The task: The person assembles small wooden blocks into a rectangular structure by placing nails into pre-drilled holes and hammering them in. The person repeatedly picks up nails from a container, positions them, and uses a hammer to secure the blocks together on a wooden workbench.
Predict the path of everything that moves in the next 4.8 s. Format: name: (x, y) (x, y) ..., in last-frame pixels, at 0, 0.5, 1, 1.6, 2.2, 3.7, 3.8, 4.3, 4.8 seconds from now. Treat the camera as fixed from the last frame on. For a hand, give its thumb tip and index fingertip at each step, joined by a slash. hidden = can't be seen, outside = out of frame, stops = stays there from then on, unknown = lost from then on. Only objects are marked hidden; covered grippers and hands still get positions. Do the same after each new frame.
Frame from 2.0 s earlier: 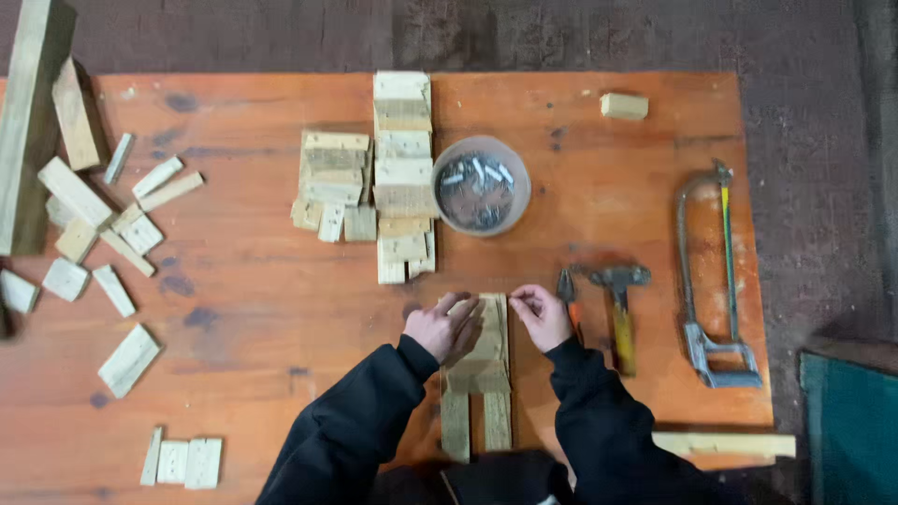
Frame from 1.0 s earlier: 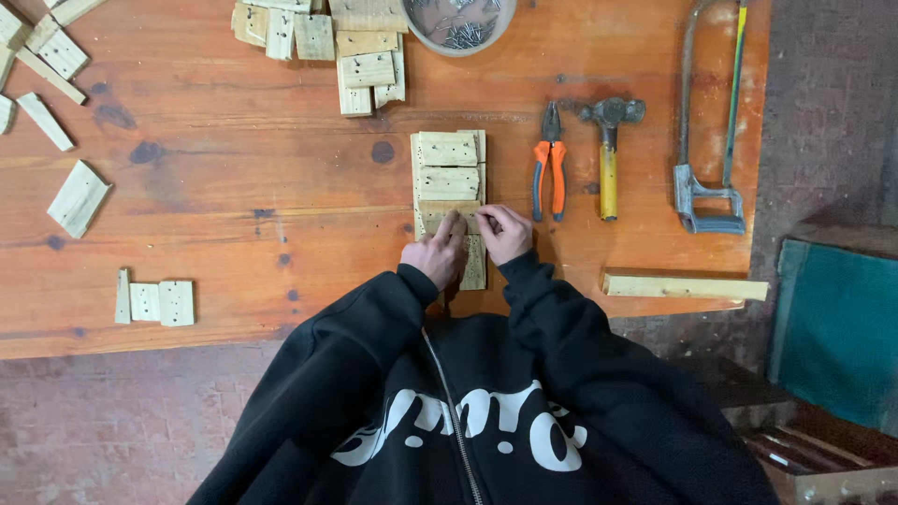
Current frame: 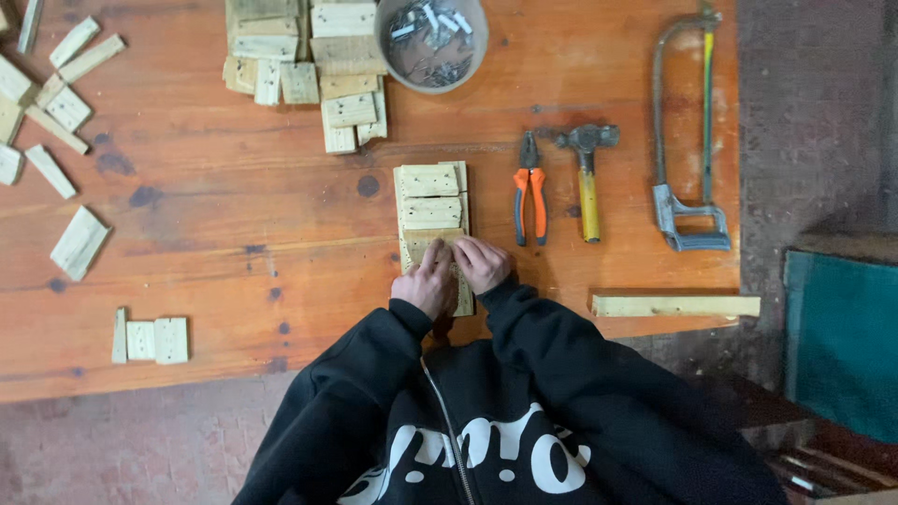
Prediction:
hammer with yellow handle: (586, 171) (586, 171) (586, 171) (580, 170) (569, 212) (479, 268) (475, 269) (488, 269) (479, 270)
left hand: (445, 279)/(448, 249) (499, 297)/(498, 277) (570, 276)/(581, 234) (555, 242)/(555, 211) (557, 271)/(554, 249) (454, 257)/(449, 262) (454, 257)/(447, 263) (445, 261)/(435, 252) (445, 261)/(433, 253)
right hand: (455, 244)/(453, 243) (506, 275)/(514, 268) (583, 253)/(599, 241) (571, 209)/(588, 185) (565, 237)/(579, 232) (483, 303)/(486, 302) (485, 301)/(488, 303) (490, 307)/(493, 307) (479, 303)/(483, 305)

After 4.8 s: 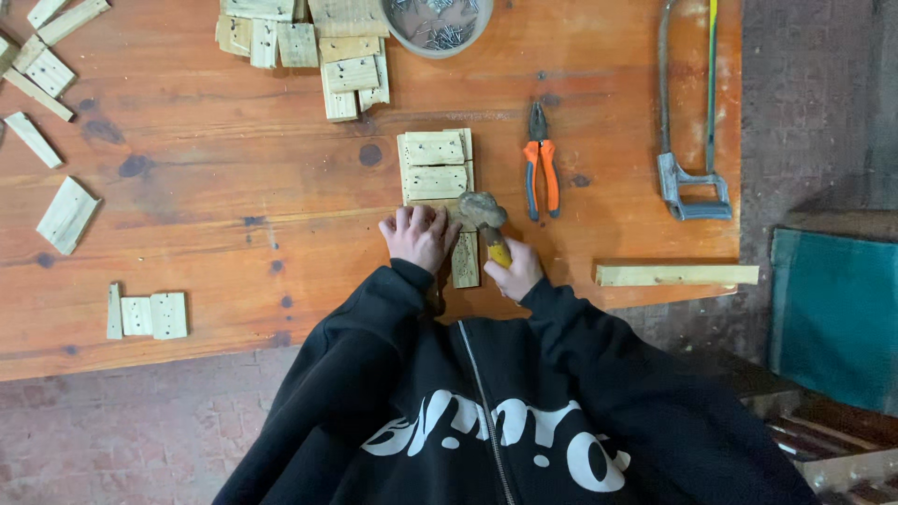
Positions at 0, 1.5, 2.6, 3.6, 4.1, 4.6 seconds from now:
hammer with yellow handle: (490, 230) (491, 197) (493, 197) (505, 210) (490, 202) (492, 195)
left hand: (455, 221)/(443, 213) (460, 186)/(459, 187) (452, 184)/(446, 182) stops
right hand: (490, 265)/(494, 267) (496, 231)/(505, 232) (497, 230)/(505, 231) (506, 243)/(513, 244) (494, 233)/(500, 233) (495, 232)/(500, 235)

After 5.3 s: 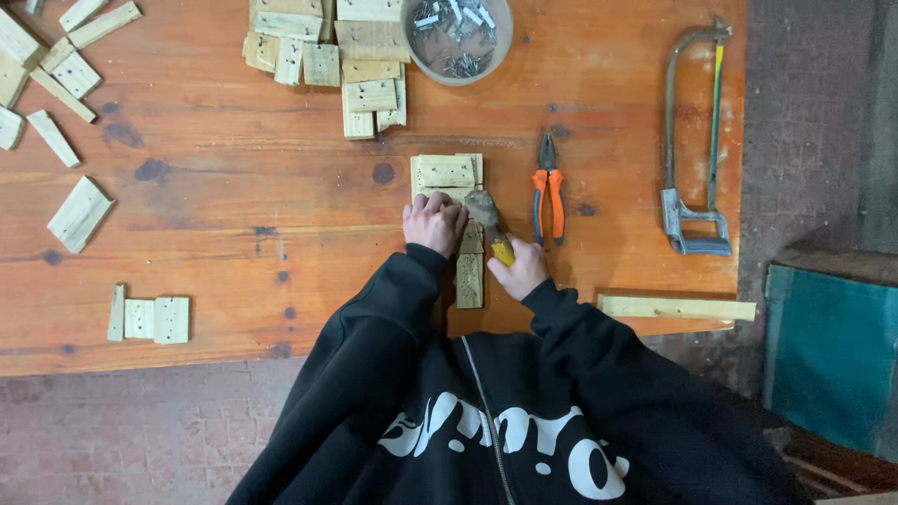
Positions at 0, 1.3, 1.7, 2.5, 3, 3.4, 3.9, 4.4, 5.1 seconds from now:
hammer with yellow handle: (491, 229) (468, 182) (463, 187) (466, 186) (481, 197) (529, 236) (588, 217) (574, 180) (590, 181)
left hand: (465, 207)/(460, 209) (432, 168)/(432, 162) (430, 170)/(430, 165) (429, 171)/(430, 168) (431, 175)/(430, 167) (418, 198)/(407, 183) (547, 284)/(550, 269) (564, 257)/(568, 222) (531, 191)/(523, 166)
right hand: (496, 259)/(503, 257) (473, 209)/(477, 211) (467, 215)/(473, 213) (464, 217)/(470, 214) (476, 229)/(483, 229) (521, 271)/(524, 271) (579, 241)/(601, 232) (574, 203)/(600, 185) (550, 161)/(555, 148)

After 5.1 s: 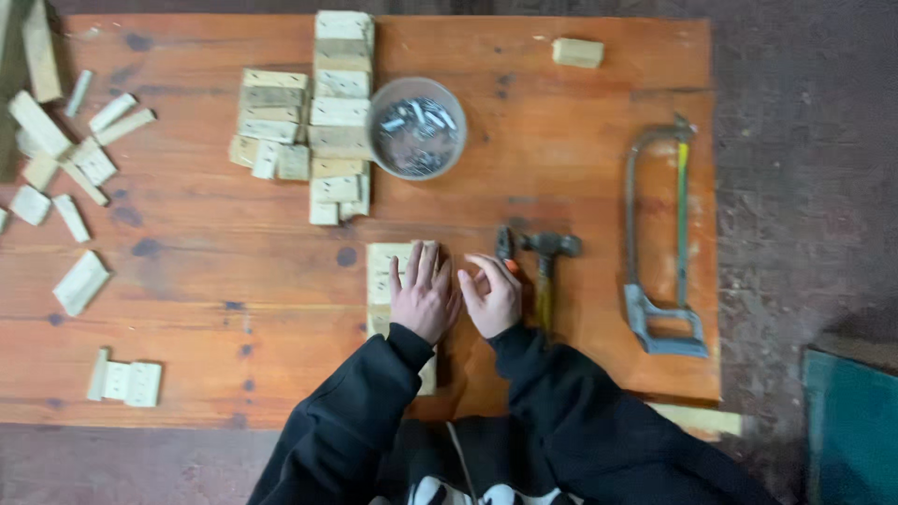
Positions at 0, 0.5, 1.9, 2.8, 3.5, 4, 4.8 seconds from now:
small metal nail: hidden hidden hidden (438, 348) (368, 322) stops
left hand: (459, 292)/(452, 268) (393, 198)/(385, 156) (393, 184)/(386, 153) (333, 321)/(335, 317) (373, 344)/(358, 303) (370, 338)/(362, 308) (368, 338)/(360, 312)
right hand: (468, 269)/(472, 257) (405, 171)/(404, 164) (398, 148)/(399, 150) (444, 344)/(448, 335) (373, 325)/(372, 321) (363, 322)/(361, 322) (366, 322)/(365, 320)

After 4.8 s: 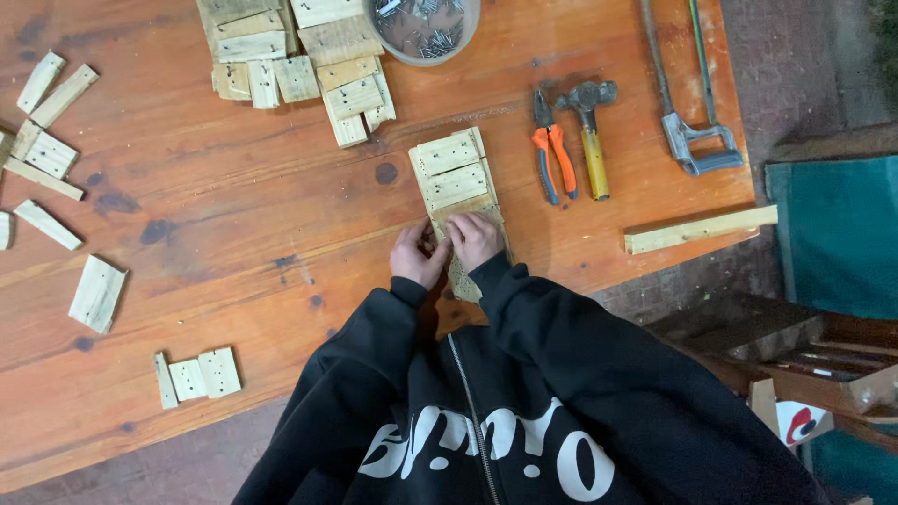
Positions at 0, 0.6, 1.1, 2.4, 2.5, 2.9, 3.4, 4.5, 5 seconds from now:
hammer with yellow handle: (589, 129) (589, 129) (589, 129) (529, 215) (508, 223) (485, 230) (482, 233) (529, 220) (519, 221)
left hand: (448, 242)/(429, 220) (542, 252)/(542, 241) (598, 209)/(593, 176) (462, 230)/(450, 222) (458, 225)/(453, 218) (451, 223)/(452, 225) (448, 226)/(448, 227) (478, 220)/(473, 219) (490, 210)/(490, 216)
right hand: (447, 223)/(447, 220) (534, 232)/(531, 219) (597, 179)/(614, 154) (534, 240)/(547, 237) (515, 247)/(528, 241) (490, 255)/(506, 252) (489, 257)/(505, 254) (528, 247)/(539, 249) (525, 245)/(538, 244)

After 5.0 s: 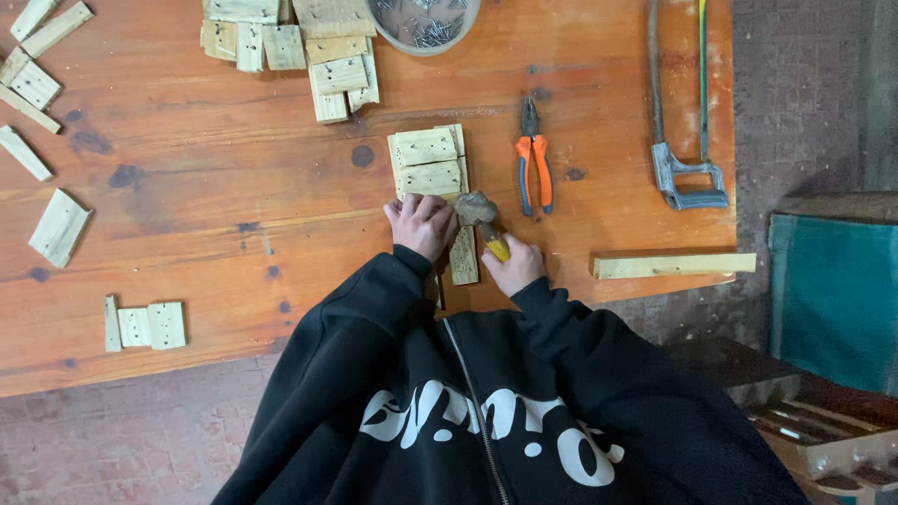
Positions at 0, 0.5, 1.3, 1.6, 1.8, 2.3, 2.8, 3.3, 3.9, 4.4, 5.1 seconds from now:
hammer with yellow handle: (485, 227) (489, 224) (500, 233) (529, 226) (555, 195) (576, 136) stops
left hand: (451, 211)/(449, 216) (451, 207)/(447, 217) (456, 212)/(452, 217) (490, 219)/(490, 215) (531, 234)/(535, 226) (545, 241)/(552, 206) (543, 245)/(548, 206) (527, 243)/(520, 221) (363, 333)/(341, 322) (225, 424)/(196, 422) (160, 350)/(148, 348)
right hand: (486, 252)/(500, 253) (492, 246)/(506, 250) (500, 257)/(512, 262) (522, 261)/(536, 243) (551, 223)/(573, 207) (577, 164)/(602, 142) (567, 168)/(590, 145) (541, 217)/(547, 199) (413, 269)/(405, 256) (266, 347)/(253, 338) (168, 331)/(147, 308)

